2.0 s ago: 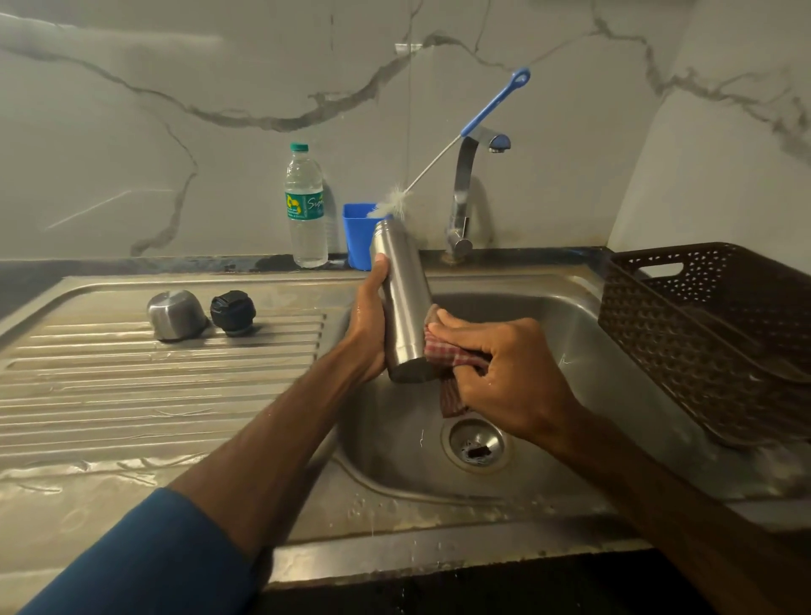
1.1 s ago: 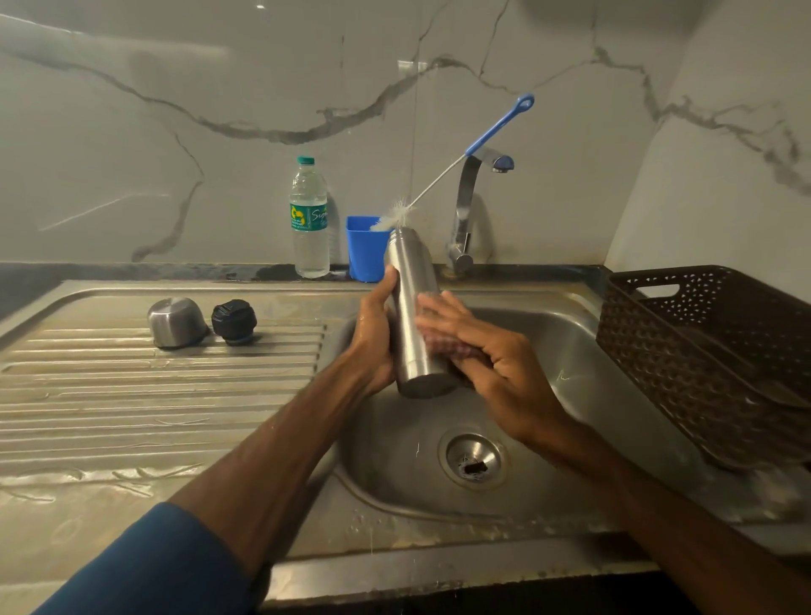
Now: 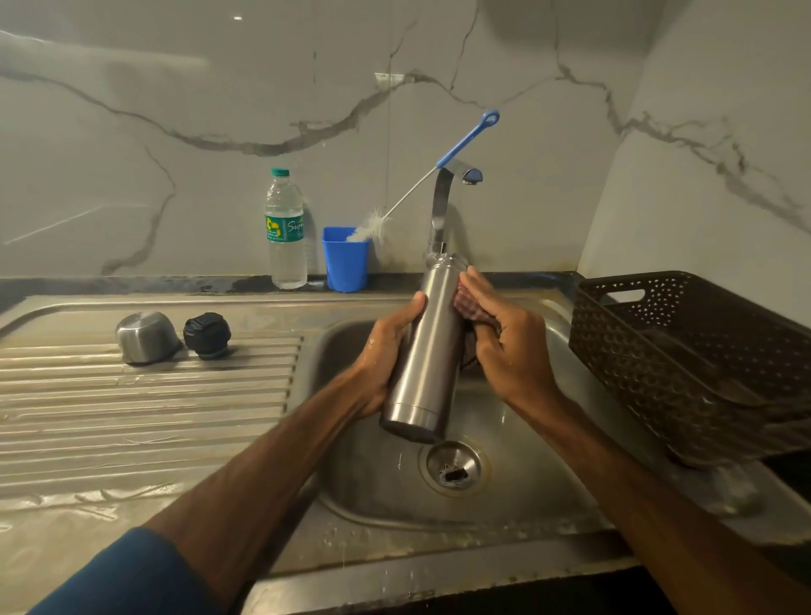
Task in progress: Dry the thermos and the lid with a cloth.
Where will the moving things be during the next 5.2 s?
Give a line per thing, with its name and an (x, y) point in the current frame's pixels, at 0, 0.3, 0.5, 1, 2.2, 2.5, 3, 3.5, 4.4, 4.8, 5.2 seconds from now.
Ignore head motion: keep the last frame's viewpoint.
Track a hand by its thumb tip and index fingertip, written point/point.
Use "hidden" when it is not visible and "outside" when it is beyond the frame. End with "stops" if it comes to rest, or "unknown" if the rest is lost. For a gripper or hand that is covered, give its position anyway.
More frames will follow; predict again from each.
steel thermos: (431, 345) (433, 353) (435, 357) (443, 367) (371, 316) (373, 319) (406, 333) (407, 337) (435, 366) (434, 373) (434, 366)
red checked cloth: (468, 311) (474, 310) (474, 319) (490, 317) (420, 380) (417, 372) (442, 345) (436, 355) (478, 319) (487, 318) (483, 324)
left hand: (424, 295)/(450, 333) (429, 298)/(448, 339) (434, 306)/(454, 344) (464, 320)/(467, 364) (353, 279)/(380, 303) (352, 283)/(396, 310) (388, 289)/(420, 315) (405, 289)/(428, 322) (443, 318)/(452, 352) (450, 325)/(452, 366) (439, 318)/(449, 354)
right hand: (484, 325)/(469, 271) (489, 321)/(475, 271) (491, 328)/(473, 278) (502, 329)/(493, 278) (430, 380)/(403, 343) (430, 371)/(399, 335) (449, 345)/(424, 303) (450, 353)/(418, 316) (492, 328)/(473, 285) (499, 327)/(483, 281) (496, 326)/(482, 280)

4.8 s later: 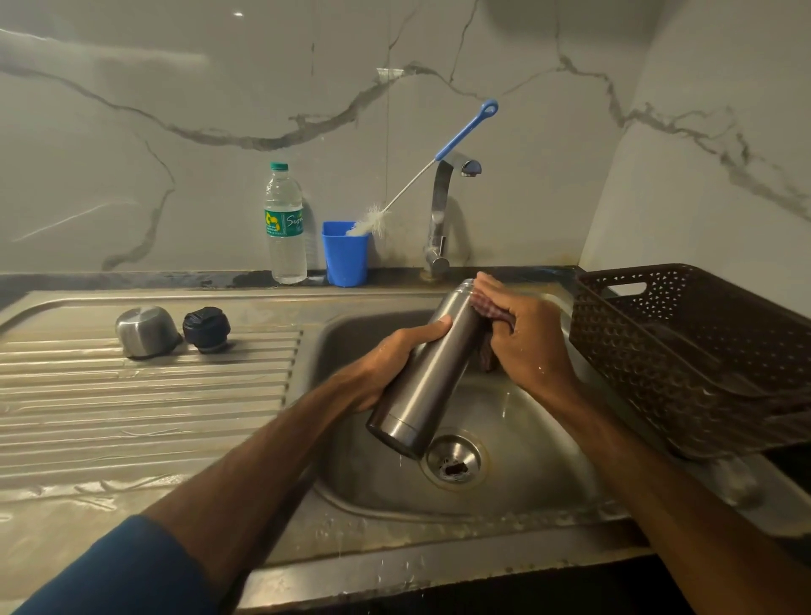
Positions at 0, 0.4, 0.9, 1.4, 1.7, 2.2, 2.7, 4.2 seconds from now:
steel thermos: (433, 366) (433, 360) (436, 354) (382, 319) (380, 318) (374, 314) (389, 317) (435, 360)
red checked cloth: (487, 312) (482, 317) (484, 322) (404, 376) (423, 371) (414, 372) (422, 350) (495, 317)
left hand: (449, 319)/(452, 359) (438, 311)/(448, 348) (424, 302)/(449, 337) (377, 273)/(400, 305) (372, 270)/(395, 297) (362, 266)/(392, 294) (380, 270)/(413, 302) (434, 300)/(450, 342)
right hand: (499, 320)/(482, 275) (495, 319)/(481, 273) (494, 307)/(483, 270) (418, 376)/(389, 341) (435, 367)/(408, 331) (424, 369)/(400, 330) (438, 346)/(408, 313) (514, 303)/(491, 268)

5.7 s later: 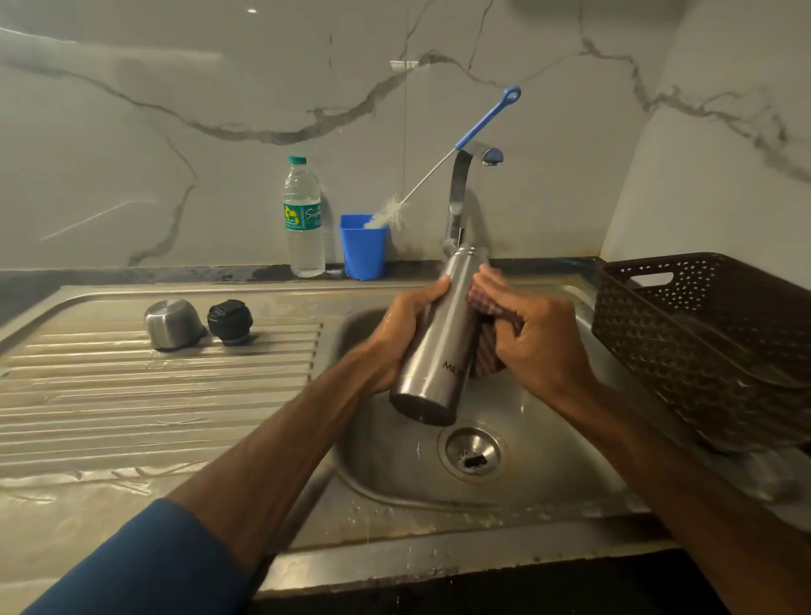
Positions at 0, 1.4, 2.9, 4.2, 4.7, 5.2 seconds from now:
steel thermos: (446, 335) (459, 355) (423, 281) (337, 223) (290, 246) (275, 241)
red checked cloth: (484, 332) (512, 328) (506, 356) (418, 332) (392, 346) (387, 352)
left hand: (450, 281)/(465, 319) (470, 303)/(481, 326) (398, 272)/(389, 261) (365, 210)/(319, 178) (316, 219)/(263, 184) (302, 215)/(243, 186)
right hand: (501, 316)/(485, 268) (523, 305)/(513, 272) (504, 318)/(501, 314) (420, 293)/(419, 285) (396, 301)/(396, 293) (390, 304)/(393, 296)

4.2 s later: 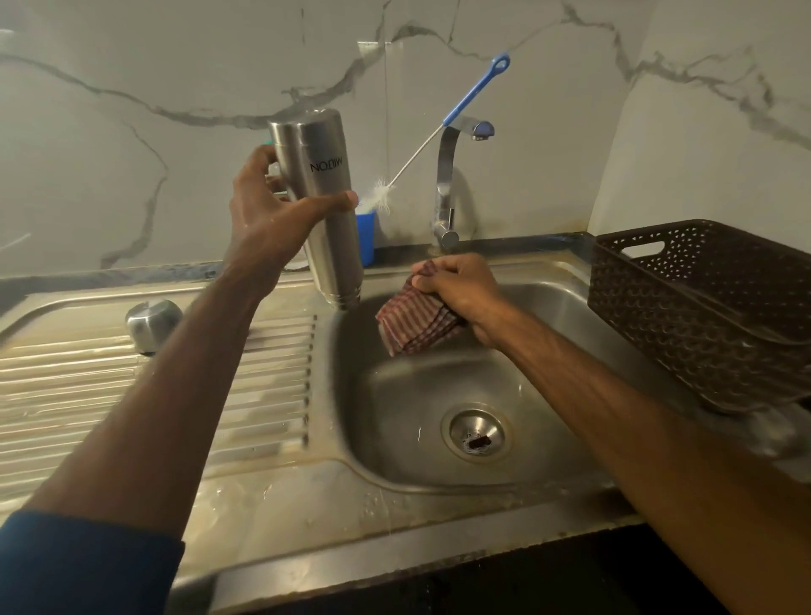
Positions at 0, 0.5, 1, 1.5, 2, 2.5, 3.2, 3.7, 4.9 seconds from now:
steel thermos: (324, 209) (274, 236) (256, 232) (249, 216) (365, 239) (331, 229) (273, 244) (268, 244) (266, 248)
red checked cloth: (416, 317) (390, 333) (386, 340) (384, 340) (423, 301) (374, 324) (382, 348) (382, 353) (388, 358)
left hand: (356, 192)/(304, 161) (305, 205)/(243, 170) (290, 200)/(222, 173) (282, 186)/(212, 163) (354, 258)/(312, 254) (325, 317)/(289, 262) (313, 314)/(260, 277) (309, 309)/(254, 275) (228, 324)/(208, 306)
right hand: (415, 277)/(414, 269) (392, 287)/(391, 279) (386, 291)/(388, 282) (382, 293)/(380, 294) (422, 227)/(388, 275) (352, 243)/(371, 246) (355, 281)/(366, 295) (351, 285)/(373, 299) (352, 296)/(374, 306)

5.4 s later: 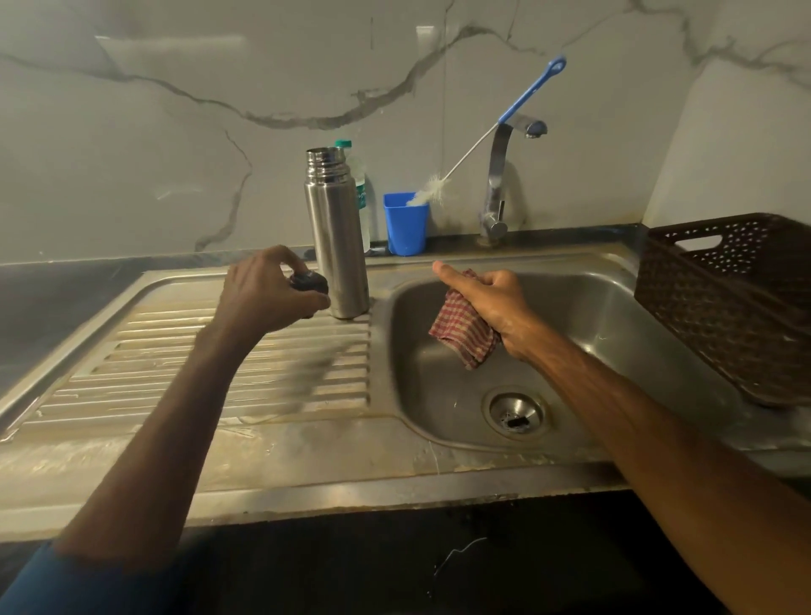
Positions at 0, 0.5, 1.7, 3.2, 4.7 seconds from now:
red checked cloth: (465, 326) (505, 316) (489, 299) (484, 324) (497, 320)
black stopper lid: (308, 285) (477, 275) (471, 283) (459, 269) (473, 298)
left hand: (326, 304)/(307, 278) (490, 298)/(466, 267) (461, 284)/(462, 284) (456, 288)/(439, 272) (463, 308)/(463, 293)
right hand: (437, 267)/(455, 288) (501, 305)/(503, 290) (494, 282)/(472, 257) (480, 296)/(475, 288) (488, 289)/(467, 279)

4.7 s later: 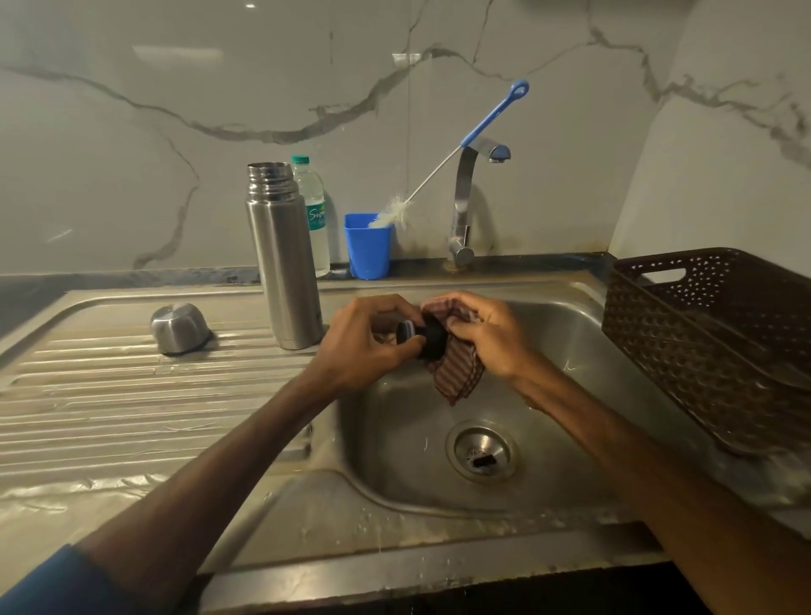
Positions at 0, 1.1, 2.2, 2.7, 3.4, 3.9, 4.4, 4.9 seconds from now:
red checked cloth: (457, 356) (466, 358) (458, 352) (454, 358) (441, 337) (429, 354) (417, 363) (372, 339)
black stopper lid: (423, 339) (438, 348) (424, 315) (414, 313) (397, 315) (390, 305) (386, 304) (215, 258)
left hand: (420, 342)/(421, 326) (438, 351)/(439, 334) (421, 326)/(406, 312) (423, 333)/(404, 290) (402, 333)/(383, 300) (404, 309)/(393, 285) (405, 311)/(393, 284) (225, 236)/(224, 233)
right hand: (449, 321)/(426, 310) (448, 316)/(433, 299) (449, 311)/(448, 302) (442, 319)/(444, 308) (427, 298)/(440, 282) (420, 315)/(425, 304) (410, 321)/(416, 312) (368, 295)/(386, 283)

